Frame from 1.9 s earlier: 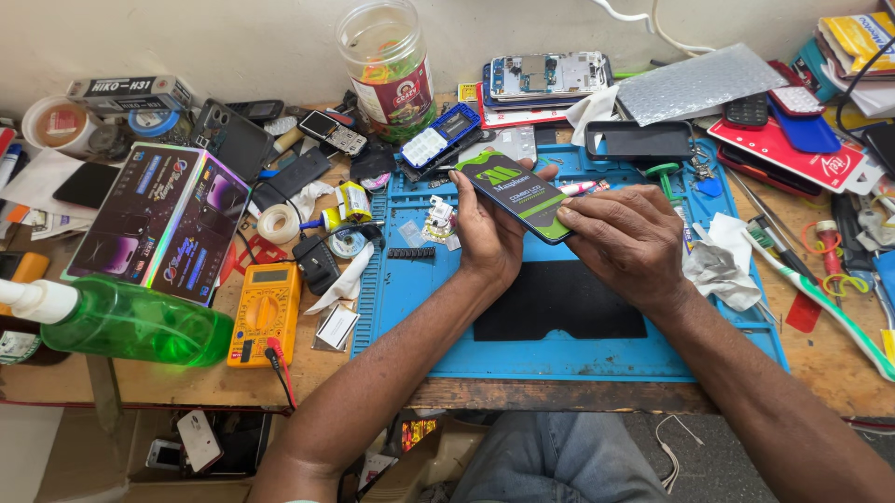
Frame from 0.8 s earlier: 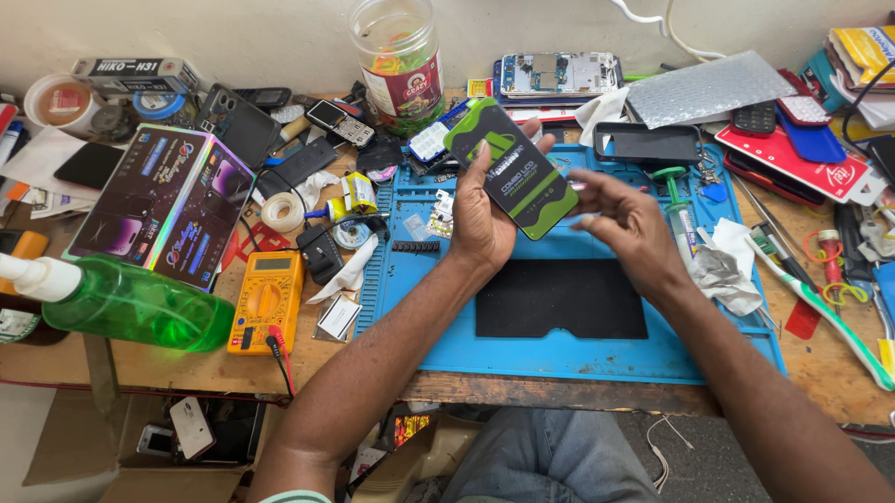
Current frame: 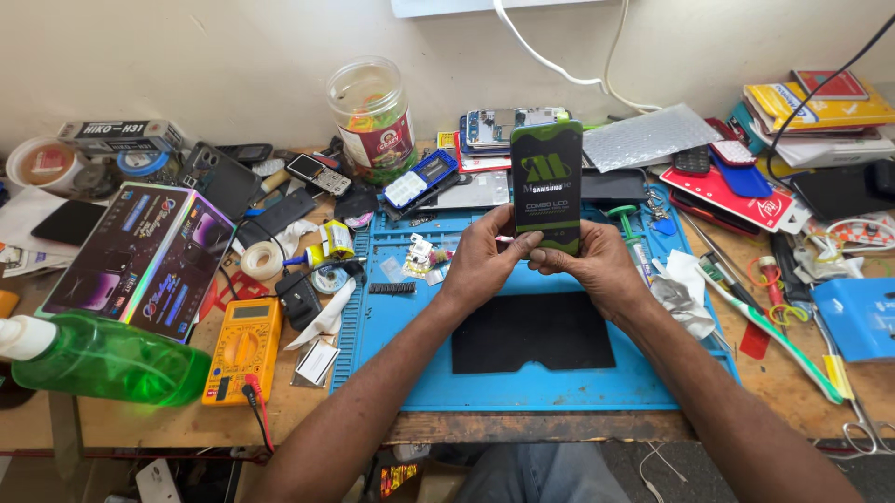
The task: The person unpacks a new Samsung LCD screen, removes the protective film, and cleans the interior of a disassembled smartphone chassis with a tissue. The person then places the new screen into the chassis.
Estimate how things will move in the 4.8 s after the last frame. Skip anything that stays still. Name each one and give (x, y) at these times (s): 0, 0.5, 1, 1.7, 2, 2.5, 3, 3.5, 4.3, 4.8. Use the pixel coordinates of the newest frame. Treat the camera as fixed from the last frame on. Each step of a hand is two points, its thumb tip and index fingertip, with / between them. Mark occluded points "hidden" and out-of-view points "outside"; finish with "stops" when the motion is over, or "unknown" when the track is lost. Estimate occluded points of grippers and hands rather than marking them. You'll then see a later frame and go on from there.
LCD screen with green and black film: (547, 189) (537, 182) (554, 172) (545, 174) (546, 177) (542, 174) (521, 200) (501, 225) (487, 229) (463, 224)
blue smartphone chassis with silver interior: (547, 191) (537, 185) (554, 175) (545, 177) (546, 180) (542, 177) (521, 202) (502, 226) (487, 232) (460, 227)
left hand: (541, 236)/(541, 216) (528, 227)/(528, 206) (527, 235)/(522, 212) (516, 238)/(515, 212) (518, 241)/(518, 214) (514, 237)/(513, 213) (522, 245)/(511, 213) (481, 194)/(478, 184) (432, 212)/(507, 205) (416, 215)/(477, 192)
right hand: (539, 254)/(536, 238) (535, 247)/(526, 233) (538, 242)/(536, 222) (536, 242)/(531, 227) (531, 248)/(530, 230) (524, 245)/(525, 227) (519, 266)/(514, 244) (515, 286)/(507, 263) (512, 286)/(497, 263) (474, 245)/(489, 155)

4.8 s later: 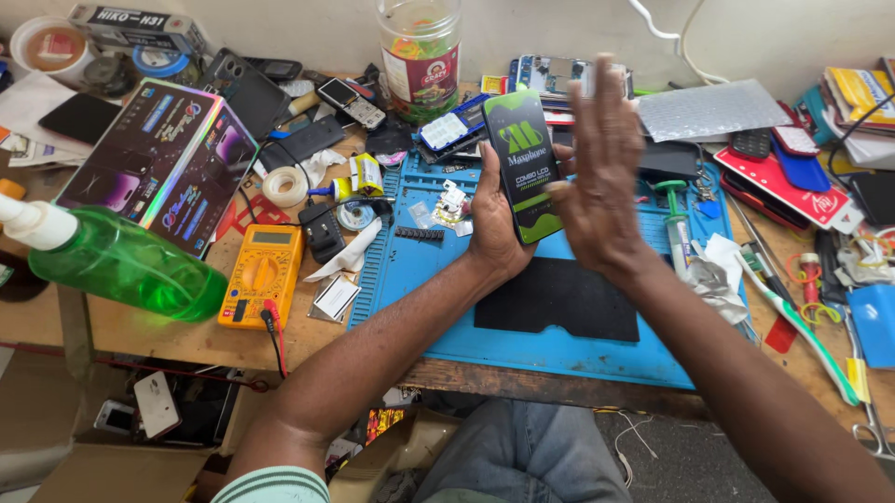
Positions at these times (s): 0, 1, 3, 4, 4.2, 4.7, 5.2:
LCD screen with green and black film: (524, 166) (509, 141) hidden (579, 222) (566, 204) (611, 148) (619, 151)
blue smartphone chassis with silver interior: (522, 169) hidden hidden (579, 222) (562, 205) (600, 152) (627, 164)
right hand: (553, 181)/(585, 88) (491, 228)/(505, 136) (625, 181)/(654, 117) (631, 164)/(619, 143) (618, 170)/(614, 140) (554, 223)/(573, 156) (554, 221)/(562, 198)

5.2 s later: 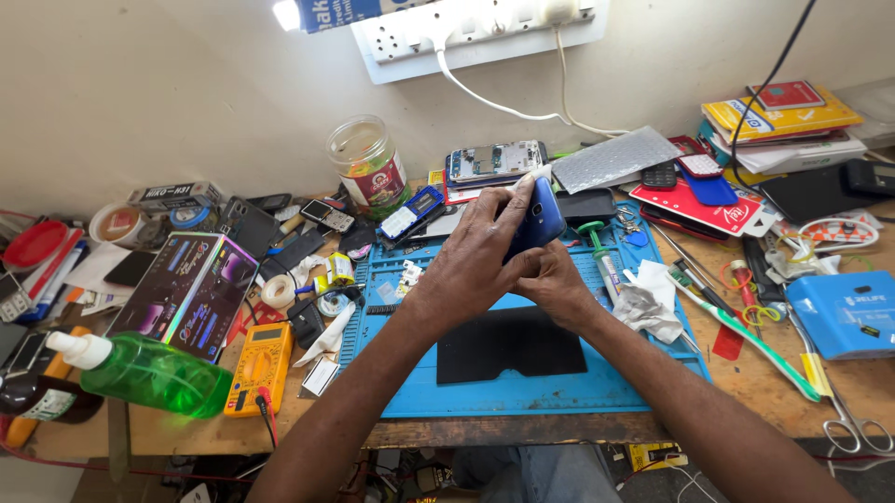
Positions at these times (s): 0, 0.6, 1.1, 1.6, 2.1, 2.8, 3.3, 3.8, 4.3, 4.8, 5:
LCD screen with green and black film: (522, 213) (529, 215) (515, 236) (504, 266) (503, 277) (509, 287) (508, 288) (512, 309) (524, 323) (534, 309) (532, 310)
blue smartphone chassis with silver interior: (537, 221) (516, 215) (513, 229) (502, 266) (499, 276) (500, 284) (489, 286) (485, 271) (505, 295) (519, 311) (525, 318)
left hand: (538, 255)/(526, 171) (536, 230)/(514, 165) (537, 242)/(520, 173) (519, 256)/(519, 213) (514, 268)/(520, 227) (514, 280)/(525, 235) (500, 272)/(510, 229) (459, 247)/(506, 237) (507, 245)/(526, 242) (503, 271)/(516, 259) (514, 310)/(521, 292)
right hand: (499, 280)/(505, 258) (494, 276)/(508, 230) (498, 285)/(548, 180) (510, 284)/(540, 191) (508, 285)/(521, 202) (515, 295)/(514, 214) (515, 288)/(509, 234) (529, 310)/(517, 290) (525, 302)/(506, 278) (520, 283)/(500, 255) (526, 246)/(504, 230)

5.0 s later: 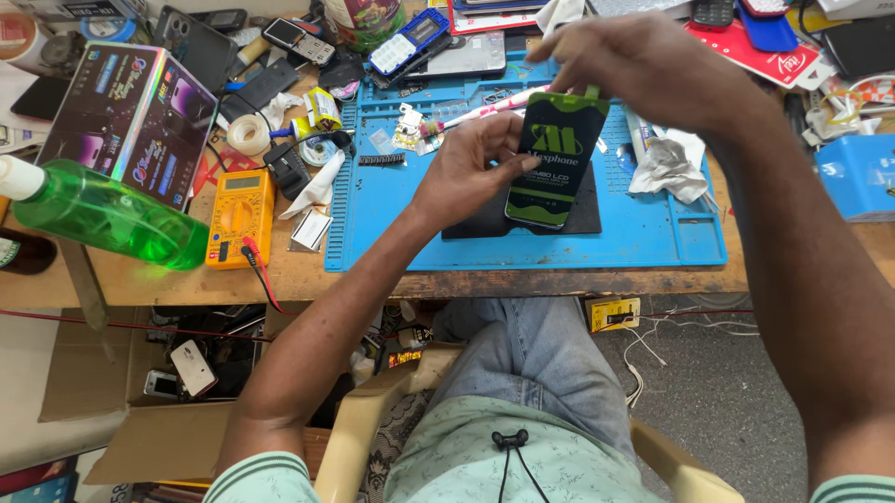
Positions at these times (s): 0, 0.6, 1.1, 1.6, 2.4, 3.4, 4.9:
LCD screen with green and black film: (555, 159) (537, 165) (509, 155) (508, 153) (446, 147) (518, 158) (527, 157)
blue smartphone chassis with silver interior: (542, 172) (560, 194) stops
left hand: (536, 159)/(544, 139) (516, 140)/(534, 136) (500, 121)/(521, 125) (499, 125)/(522, 118) (450, 144)/(455, 137) (531, 213)/(516, 128) (539, 213)/(517, 127)
right hand: (566, 75)/(540, 55) (572, 203)/(537, 163) (569, 219)/(539, 149) (545, 174)/(526, 141) (498, 187)/(505, 156) (610, 140)/(611, 132) (576, 174)/(580, 172)

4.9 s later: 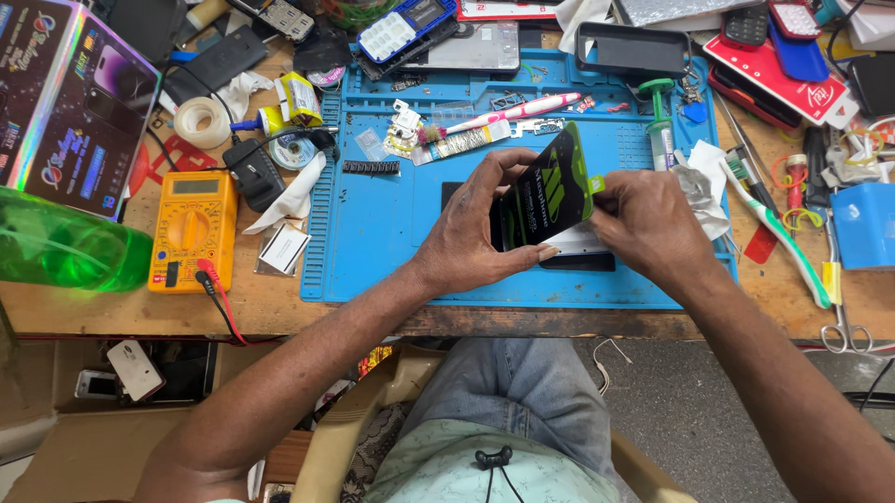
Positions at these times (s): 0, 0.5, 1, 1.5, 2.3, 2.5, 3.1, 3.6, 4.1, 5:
LCD screen with green and black film: (545, 193) (547, 190) (549, 189) (548, 189) (546, 190) (546, 188) (548, 189) (547, 189) (450, 116) (460, 119)
left hand: (553, 255)/(537, 159) (552, 256)/(537, 158) (553, 256)/(538, 158) (554, 254)/(536, 158) (552, 256)/(535, 157) (553, 254)/(536, 157) (555, 255)/(537, 158) (553, 254)/(535, 155) (438, 133)/(486, 105) (481, 165)/(490, 124)
right hand: (587, 205)/(589, 201) (562, 212)/(582, 208) (572, 210)/(588, 204) (591, 216)/(590, 208) (576, 208)/(582, 204) (573, 209)/(586, 209) (568, 211)/(586, 210) (579, 212)/(586, 217) (640, 157)/(643, 146) (526, 199)/(543, 142)

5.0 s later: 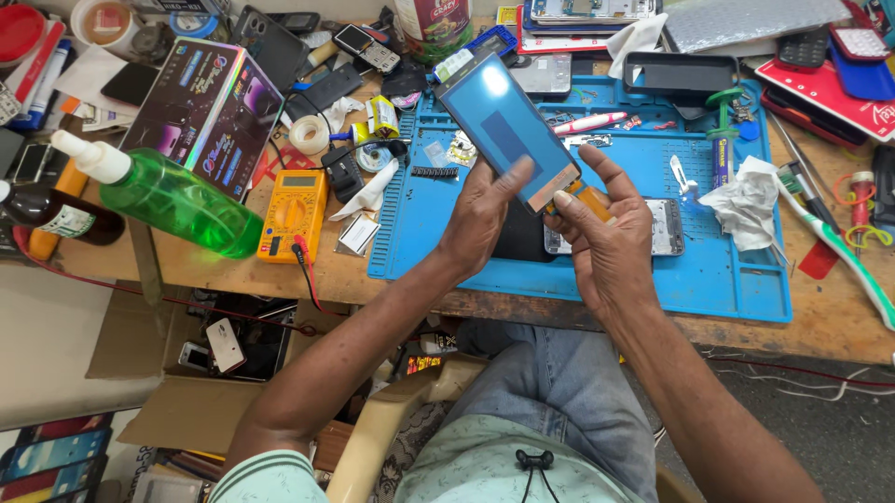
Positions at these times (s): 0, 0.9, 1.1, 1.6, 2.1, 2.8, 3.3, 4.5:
LCD screen with green and black film: (506, 129) (494, 187) (501, 199) (509, 234) (512, 281) (527, 346) (506, 354) (490, 251)
left hand: (520, 166)/(533, 134) (502, 220)/(509, 209) (506, 225)/(521, 225) (426, 173)/(442, 167) (505, 281)/(517, 248) (533, 290)/(541, 263) (513, 268)/(511, 274) (483, 175)/(493, 172)
right hand: (560, 198)/(581, 151) (561, 236)/(572, 185) (572, 239)/(571, 212) (569, 270)/(563, 257) (584, 270)/(568, 224) (567, 261)/(562, 243) (697, 189)/(697, 169) (652, 139)/(661, 132)

